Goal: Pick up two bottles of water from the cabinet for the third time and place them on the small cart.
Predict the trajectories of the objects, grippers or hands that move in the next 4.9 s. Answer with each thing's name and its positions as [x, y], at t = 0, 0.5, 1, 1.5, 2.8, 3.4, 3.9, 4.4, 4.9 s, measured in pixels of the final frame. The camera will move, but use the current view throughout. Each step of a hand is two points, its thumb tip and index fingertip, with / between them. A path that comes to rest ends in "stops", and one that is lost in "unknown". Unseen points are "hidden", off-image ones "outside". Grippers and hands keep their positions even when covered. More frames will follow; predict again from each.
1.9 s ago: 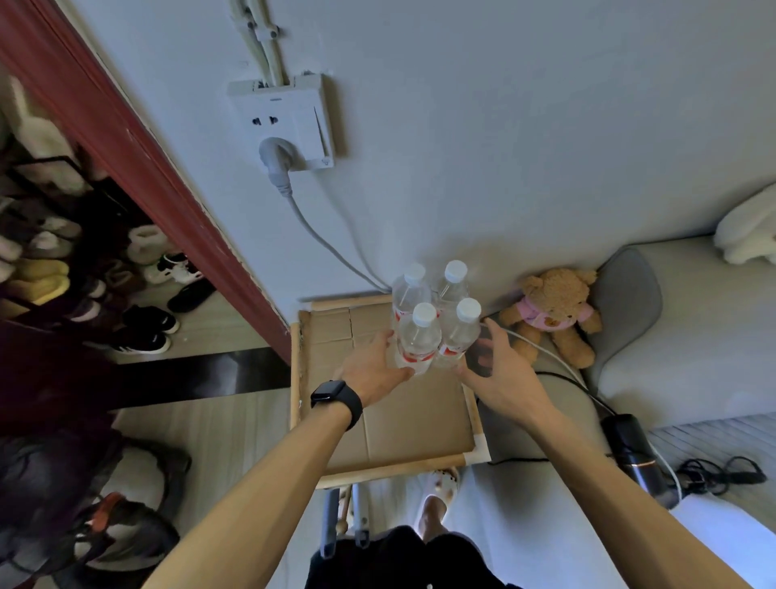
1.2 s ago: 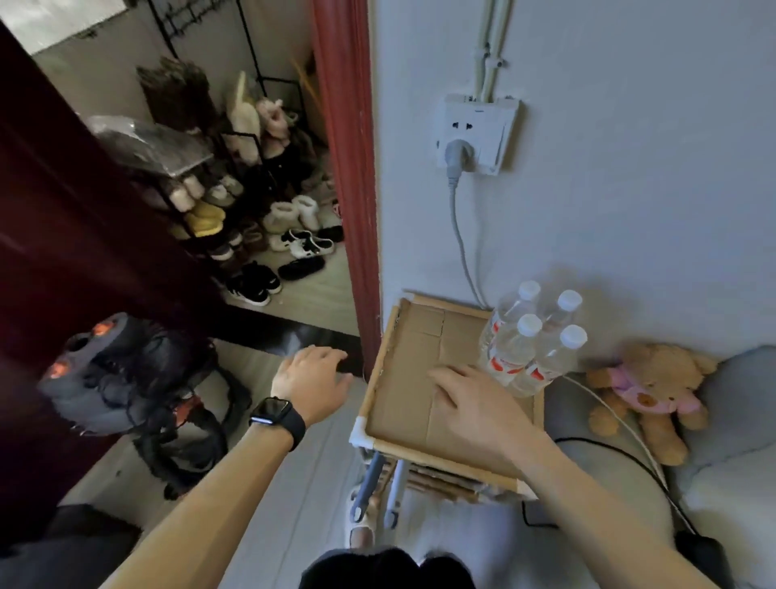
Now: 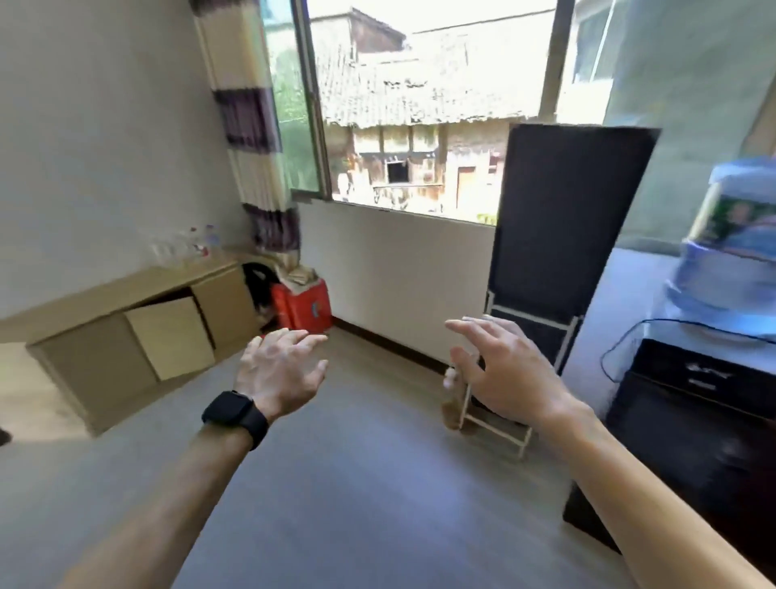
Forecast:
clear water bottle with white cap: hidden hidden [173, 253] [173, 253] [173, 253] [173, 253] [174, 252] [157, 265] [157, 268]
left hand: [326, 361]/[325, 336] [135, 326]/[135, 311] [109, 250]/[106, 243] [100, 225]/[99, 219] [146, 220]/[143, 219] [163, 232]/[160, 226] [165, 234]/[163, 235] [149, 243]/[146, 244] [154, 245]/[150, 246]
right hand: [454, 344]/[447, 316] [223, 278]/[219, 262] [189, 216]/[187, 209] [160, 202]/[161, 197] [175, 212]/[174, 211] [175, 227]/[173, 223] [179, 232]/[178, 233] [169, 239]/[168, 238] [164, 244]/[170, 244]

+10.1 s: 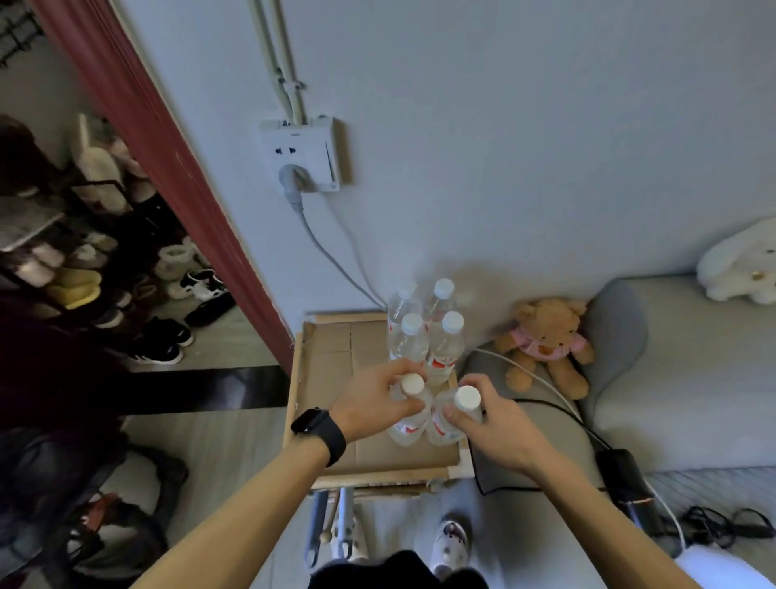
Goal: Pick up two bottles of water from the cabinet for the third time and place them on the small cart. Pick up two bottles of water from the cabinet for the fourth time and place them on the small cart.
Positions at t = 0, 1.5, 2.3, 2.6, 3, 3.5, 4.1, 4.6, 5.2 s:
clear water bottle with white cap: [409, 410] [417, 383] [415, 378] [415, 382] [415, 386] [415, 390] hidden hidden hidden
clear water bottle with white cap: [453, 415] [457, 380] [457, 376] [456, 378] [455, 381] [453, 384] hidden hidden hidden
left hand: [425, 403]/[427, 375] [430, 404]/[407, 360] [428, 397]/[399, 372] [429, 403]/[395, 368] [419, 406]/[394, 377] [367, 497]/[352, 475] unknown
right hand: [444, 408]/[458, 389] [451, 402]/[449, 362] [445, 396]/[455, 360] [442, 399]/[455, 362] [457, 412]/[458, 367] [421, 492]/[411, 479] unknown

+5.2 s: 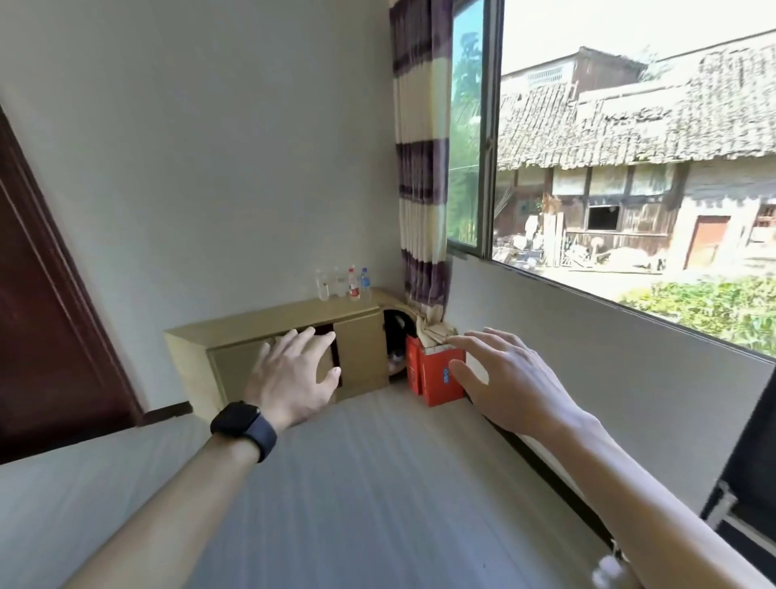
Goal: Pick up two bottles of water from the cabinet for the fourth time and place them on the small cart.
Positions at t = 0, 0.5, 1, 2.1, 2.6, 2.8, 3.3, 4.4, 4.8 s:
clear water bottle with white cap: [323, 285] [323, 285] [323, 285] [323, 285] [323, 285] [323, 285] [323, 285] [322, 288] [339, 290]
clear water bottle with white cap: [339, 283] [339, 283] [339, 283] [339, 283] [339, 283] [339, 283] [339, 283] [337, 285] [355, 288]
left hand: [338, 365]/[331, 329] [364, 305]/[357, 286] [382, 262]/[376, 251] [326, 252]/[321, 252] [320, 271]/[318, 269] [323, 271]/[320, 271] [319, 266]/[315, 264] [322, 271]/[319, 273] [340, 272]/[337, 273]
right hand: [455, 360]/[449, 335] [443, 296]/[440, 283] [438, 251]/[435, 245] [364, 247]/[362, 244] [350, 261]/[348, 259] [349, 262]/[347, 261] [340, 257]/[339, 256] [338, 269]/[336, 268] [356, 270]/[355, 269]

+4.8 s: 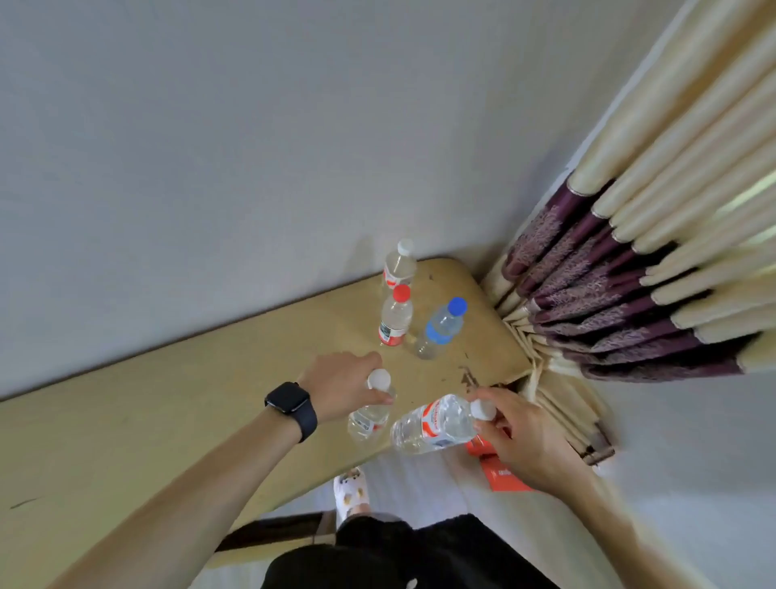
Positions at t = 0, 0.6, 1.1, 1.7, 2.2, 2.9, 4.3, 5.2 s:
clear water bottle with white cap: [371, 407] outside outside hidden hidden hidden hidden hidden
clear water bottle with white cap: [439, 424] outside hidden hidden hidden hidden hidden hidden
left hand: [395, 396]/[372, 375] outside unknown
right hand: [479, 422]/[469, 400] outside unknown

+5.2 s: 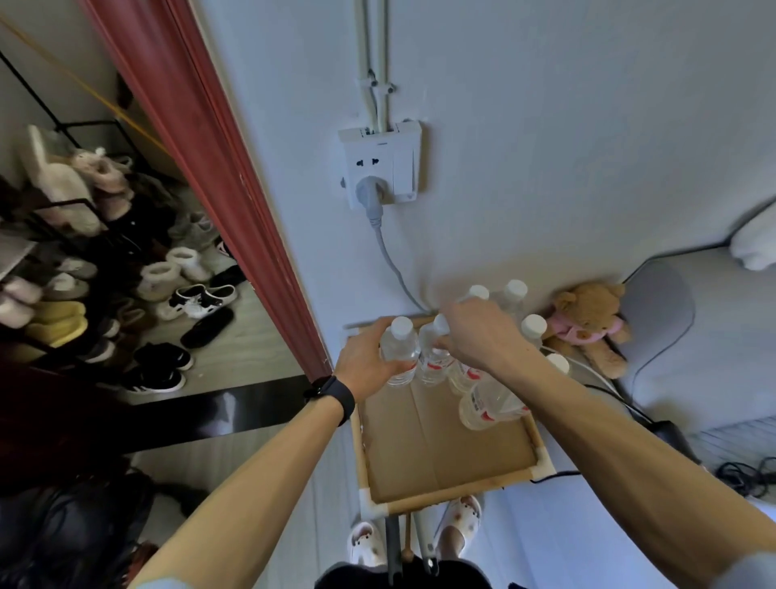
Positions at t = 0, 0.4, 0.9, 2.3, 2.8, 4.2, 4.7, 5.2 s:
clear water bottle with white cap: [434, 351] [435, 340] [435, 343] [430, 343] [431, 341] stops
left hand: [417, 360]/[400, 318] [418, 358]/[402, 317] [405, 358]/[397, 318] [412, 355]/[391, 309] [412, 348]/[396, 317] [412, 351]/[392, 307] [411, 351]/[387, 305] [386, 371]/[368, 325]
right hand: [436, 332]/[448, 321] [440, 318]/[448, 306] [427, 318]/[447, 313] [433, 323]/[437, 309] [437, 316]/[439, 305] [435, 316]/[432, 297] [434, 310]/[427, 287] [457, 326]/[452, 298]

